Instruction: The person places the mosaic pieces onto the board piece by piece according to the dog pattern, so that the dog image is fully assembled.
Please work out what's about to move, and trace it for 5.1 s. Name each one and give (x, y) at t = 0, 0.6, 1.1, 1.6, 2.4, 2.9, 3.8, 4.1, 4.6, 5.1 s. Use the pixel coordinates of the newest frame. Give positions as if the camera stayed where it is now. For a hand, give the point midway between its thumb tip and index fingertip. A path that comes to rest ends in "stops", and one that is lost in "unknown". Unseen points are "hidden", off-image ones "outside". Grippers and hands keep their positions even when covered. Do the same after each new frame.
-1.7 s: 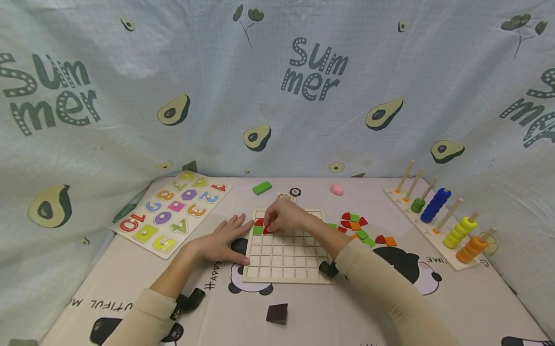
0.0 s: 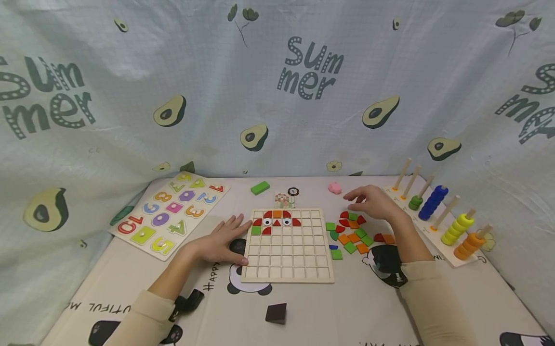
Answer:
red quarter-circle tile: (344, 214) (343, 214) (338, 206) (295, 217) (286, 230) stops
green square tile: (353, 216) (353, 216) (353, 216) (353, 216) (353, 216) (353, 216) (353, 216) (352, 217) (344, 211) (301, 217)
right hand: (341, 203) (338, 214) (334, 207) (291, 216) (279, 230) (282, 230) (346, 212) (346, 216) (338, 209) (296, 215)

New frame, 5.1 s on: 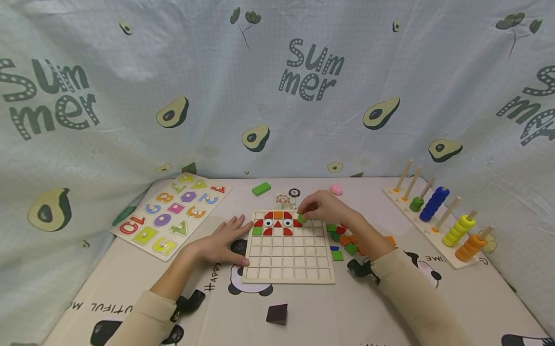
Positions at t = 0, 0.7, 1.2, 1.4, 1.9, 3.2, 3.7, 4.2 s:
green square tile: (302, 218) (297, 231) stops
red quarter-circle tile: (363, 222) (363, 222) (363, 222) (363, 222) (363, 222) (325, 207) (265, 228) (256, 240)
right hand: (297, 216) (291, 230) (291, 232) (294, 226) (345, 205) (320, 207) (261, 230) (252, 239)

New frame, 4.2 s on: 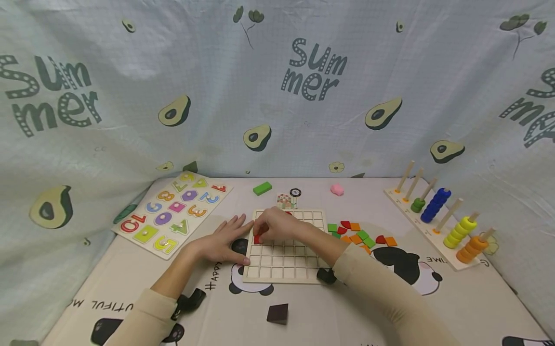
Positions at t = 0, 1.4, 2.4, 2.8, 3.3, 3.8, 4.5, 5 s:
red quarter-circle tile: (346, 224) hidden (344, 223) (339, 208) (285, 222) (267, 238) stops
right hand: (253, 238) (298, 213) (341, 224) (333, 208) (283, 220) (261, 235) (262, 238) (291, 213)

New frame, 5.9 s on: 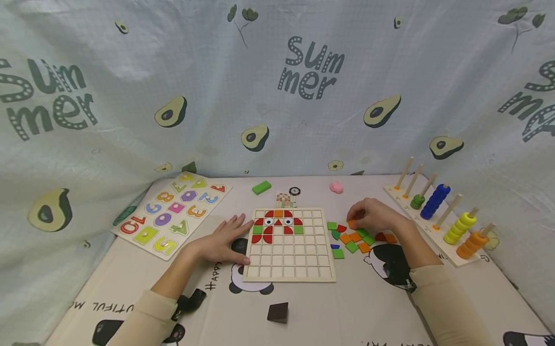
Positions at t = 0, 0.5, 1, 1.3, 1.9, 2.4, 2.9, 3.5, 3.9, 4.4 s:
orange square tile: (353, 223) (324, 213) (282, 230) (277, 235) stops
red quarter-circle tile: (342, 229) (342, 229) (342, 229) (342, 229) (342, 229) (342, 229) (342, 229) (341, 228) (323, 216) (290, 232)
right hand: (346, 224) (319, 211) (277, 227) (271, 234) (271, 238) (292, 218) (338, 220) (338, 227) (320, 216) (287, 231)

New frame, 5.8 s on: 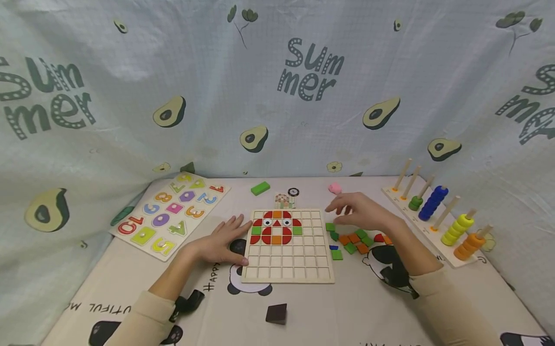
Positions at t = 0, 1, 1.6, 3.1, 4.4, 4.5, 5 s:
red quarter-circle tile: (379, 238) (378, 227) (340, 210) (298, 239) stops
green square tile: (330, 227) (330, 227) (330, 227) hidden (330, 227) (330, 227) (321, 211)
right hand: (325, 219) (370, 227) (334, 210) (291, 240) (327, 228) (327, 227) (315, 210)

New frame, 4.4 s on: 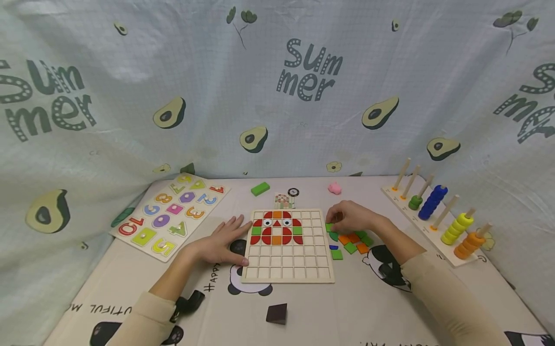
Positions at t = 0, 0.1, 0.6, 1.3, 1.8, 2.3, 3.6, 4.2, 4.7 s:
green square tile: (330, 227) (329, 227) (321, 211) (276, 243) (276, 250) stops
orange square tile: (388, 239) (388, 239) (388, 239) (388, 239) (388, 239) (388, 239) (387, 238) (375, 224) (327, 219)
right hand: (327, 228) (327, 227) (315, 210) (269, 239) (270, 248) (270, 250) (382, 238) (369, 224) (325, 221)

